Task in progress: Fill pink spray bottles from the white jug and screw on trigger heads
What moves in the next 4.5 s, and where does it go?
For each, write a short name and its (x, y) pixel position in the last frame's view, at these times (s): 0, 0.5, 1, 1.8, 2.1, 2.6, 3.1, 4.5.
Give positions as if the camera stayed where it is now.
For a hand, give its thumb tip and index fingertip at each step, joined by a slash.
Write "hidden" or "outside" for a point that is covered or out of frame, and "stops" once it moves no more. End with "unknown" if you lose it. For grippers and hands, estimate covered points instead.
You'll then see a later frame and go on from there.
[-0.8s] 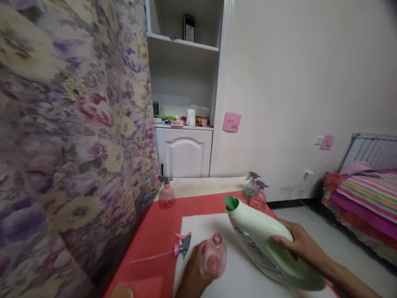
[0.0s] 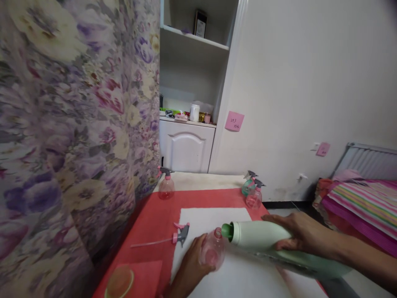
white jug with green spout: (282, 246) (282, 239) (281, 234) stops
right hand: (277, 247)/(263, 222) (273, 241)/(262, 222) (270, 235)/(258, 214) (270, 236)/(260, 215) (269, 234)/(261, 215) (269, 235)/(261, 216) (269, 235)/(260, 214) (268, 233)/(257, 212)

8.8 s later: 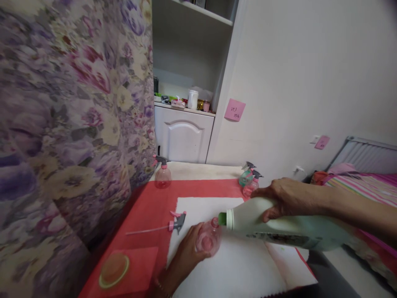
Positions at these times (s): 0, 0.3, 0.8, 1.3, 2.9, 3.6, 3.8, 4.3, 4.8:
white jug with green spout: (280, 223) (280, 224) (280, 223) (280, 224) (283, 235) (238, 196) (232, 190) stops
left hand: (207, 253)/(208, 225) (207, 254)/(208, 225) (206, 254)/(207, 224) (206, 253)/(208, 225) (209, 251)/(210, 224) (207, 251)/(210, 228) (200, 260)/(202, 225) (179, 228)/(181, 220) (169, 231)/(175, 222)
right hand: (263, 220)/(253, 203) (263, 220)/(253, 202) (263, 220)/(251, 202) (263, 220)/(251, 202) (270, 227)/(257, 208) unknown

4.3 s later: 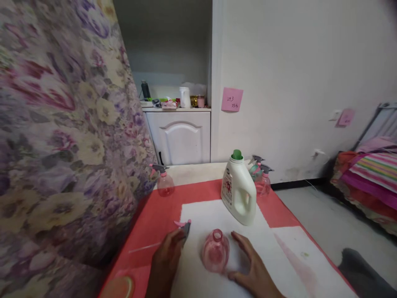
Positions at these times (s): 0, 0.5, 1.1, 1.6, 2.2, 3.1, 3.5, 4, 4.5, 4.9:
pink spray bottle body: (215, 252) (219, 251) (244, 267) (248, 269) (246, 268) (246, 269) (249, 271) (252, 272) (259, 285) (259, 285)
grey and pink trigger head: (184, 230) (183, 232) (185, 228) (205, 215) (235, 221) (244, 238) (246, 239) (243, 237) stops
left hand: (181, 243)/(184, 233) (174, 243)/(180, 232) (181, 239)/(185, 230) (235, 238)/(219, 222) (270, 243)/(250, 228) (268, 253)/(255, 241) (272, 257)/(259, 249) (266, 255)/(255, 251) (259, 256)/(251, 249) (251, 262)/(245, 245)
right hand: (233, 274)/(235, 235) (224, 275)/(222, 231) (250, 296)/(249, 245) (252, 294)/(251, 245) (249, 292)/(251, 245) (243, 287)/(248, 245) (242, 287)/(248, 246) (249, 284)/(252, 246) (258, 258)/(254, 250) (251, 257)/(249, 251)

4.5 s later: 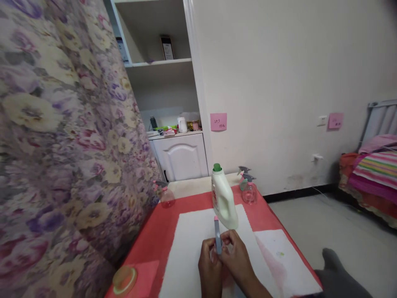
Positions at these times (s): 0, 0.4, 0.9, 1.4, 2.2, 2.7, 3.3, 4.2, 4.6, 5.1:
left hand: (223, 247)/(219, 243) (213, 249)/(213, 239) (219, 235)/(219, 240) (219, 236)/(218, 243) (220, 237)/(219, 244) (220, 236)/(219, 242) (220, 236)/(219, 242) (220, 236)/(219, 243) (220, 237)/(219, 243) (214, 238)/(218, 239)
right hand: (224, 250)/(221, 243) (220, 249)/(218, 244) (223, 249)/(219, 244) (219, 246)/(215, 243) (218, 246)/(217, 243) (219, 246)/(219, 243) (219, 245)/(217, 240) (224, 248)/(222, 243) (220, 245)/(217, 243) (223, 273)/(230, 241)

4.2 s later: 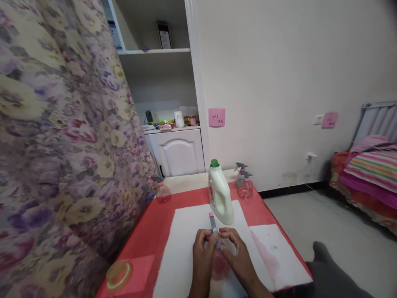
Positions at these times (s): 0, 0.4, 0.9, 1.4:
pink spray bottle body: (220, 264) (220, 264) (220, 261) (218, 255)
left hand: (216, 231)/(215, 238) (217, 233)/(215, 238) (210, 233)/(214, 235) (207, 256)/(209, 252)
right hand: (220, 243)/(218, 238) (216, 240)/(213, 238) (218, 267)/(226, 236) (223, 260)/(222, 235)

